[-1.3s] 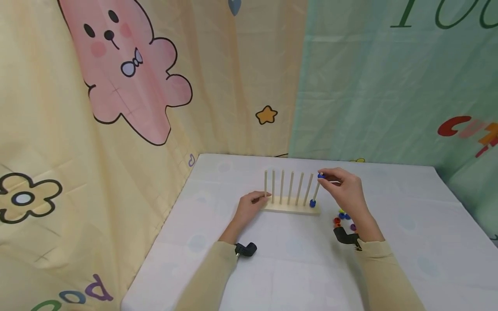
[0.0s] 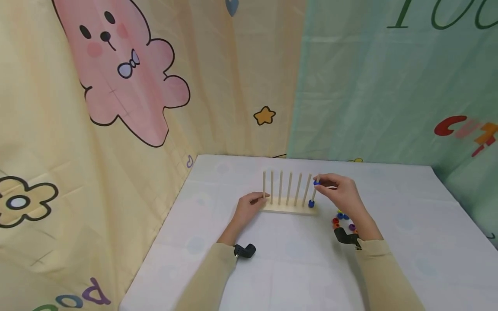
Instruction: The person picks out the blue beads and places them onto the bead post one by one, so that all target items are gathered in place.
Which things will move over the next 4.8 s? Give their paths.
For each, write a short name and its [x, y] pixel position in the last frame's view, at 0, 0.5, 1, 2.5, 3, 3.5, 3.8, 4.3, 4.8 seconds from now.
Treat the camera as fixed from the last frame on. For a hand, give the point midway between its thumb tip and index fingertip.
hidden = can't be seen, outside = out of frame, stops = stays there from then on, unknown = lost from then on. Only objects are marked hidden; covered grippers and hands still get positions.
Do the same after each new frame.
blue bead: [316, 183] [315, 187] [313, 190] [313, 200] stops
right hand: [314, 184] [312, 187] [311, 192] [315, 199] [326, 201] [335, 208] [339, 212] [340, 217] [340, 219]

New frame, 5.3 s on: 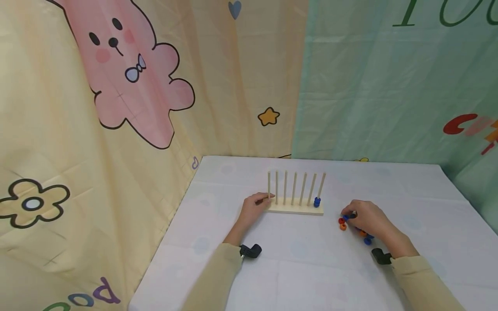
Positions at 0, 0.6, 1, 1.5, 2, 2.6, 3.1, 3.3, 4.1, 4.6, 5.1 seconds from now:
blue bead: [345, 217] [347, 212] [346, 207] [346, 203] [345, 196] [339, 187] [333, 180] [332, 178] [327, 173] stops
right hand: [344, 221] [345, 216] [345, 210] [344, 205] [343, 198] [338, 189] [332, 181] [331, 179] [325, 174] stops

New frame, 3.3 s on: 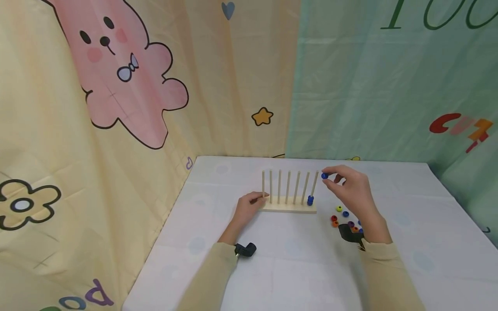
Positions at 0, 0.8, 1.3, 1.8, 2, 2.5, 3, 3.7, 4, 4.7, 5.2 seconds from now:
blue bead: [324, 176] [320, 172] [317, 171] [317, 172] [317, 172] [316, 174] [316, 176] [314, 181] [314, 184] [312, 191] [311, 195]
right hand: [323, 177] [317, 172] [316, 172] [315, 172] [315, 173] [315, 175] [315, 176] [314, 181] [312, 185] [311, 192] [310, 195]

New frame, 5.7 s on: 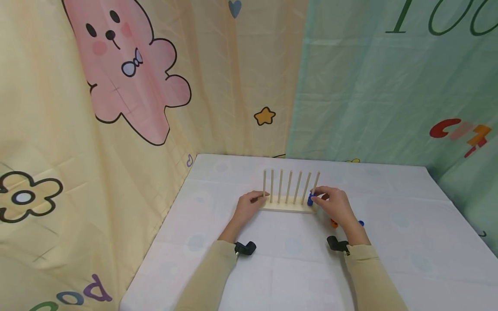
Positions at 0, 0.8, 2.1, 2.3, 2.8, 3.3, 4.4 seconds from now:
right hand: [311, 196] [319, 191] [345, 210] [345, 211] [345, 215] [344, 217] [345, 210]

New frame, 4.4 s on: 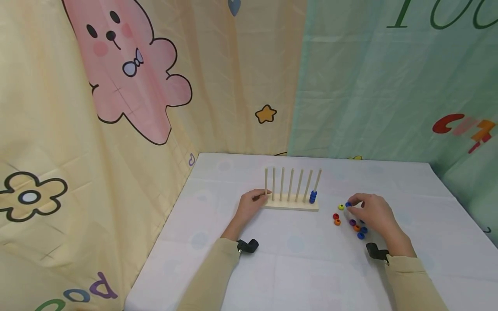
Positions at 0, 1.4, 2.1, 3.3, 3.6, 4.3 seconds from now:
blue bead: [349, 205] [340, 188] [334, 180] [322, 169] stops
right hand: [347, 208] [340, 191] [334, 182] [321, 171] [319, 171] [316, 171]

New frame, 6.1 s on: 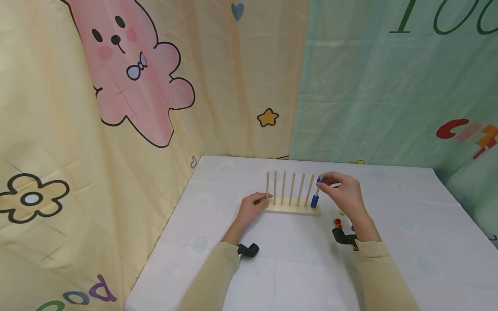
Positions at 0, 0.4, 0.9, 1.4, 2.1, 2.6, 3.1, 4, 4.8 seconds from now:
blue bead: [320, 181] [320, 182] [319, 185] [318, 187] [317, 193] stops
right hand: [318, 181] [318, 183] [317, 186] [317, 189] [315, 193] [315, 195] [316, 195] [340, 197] [362, 215]

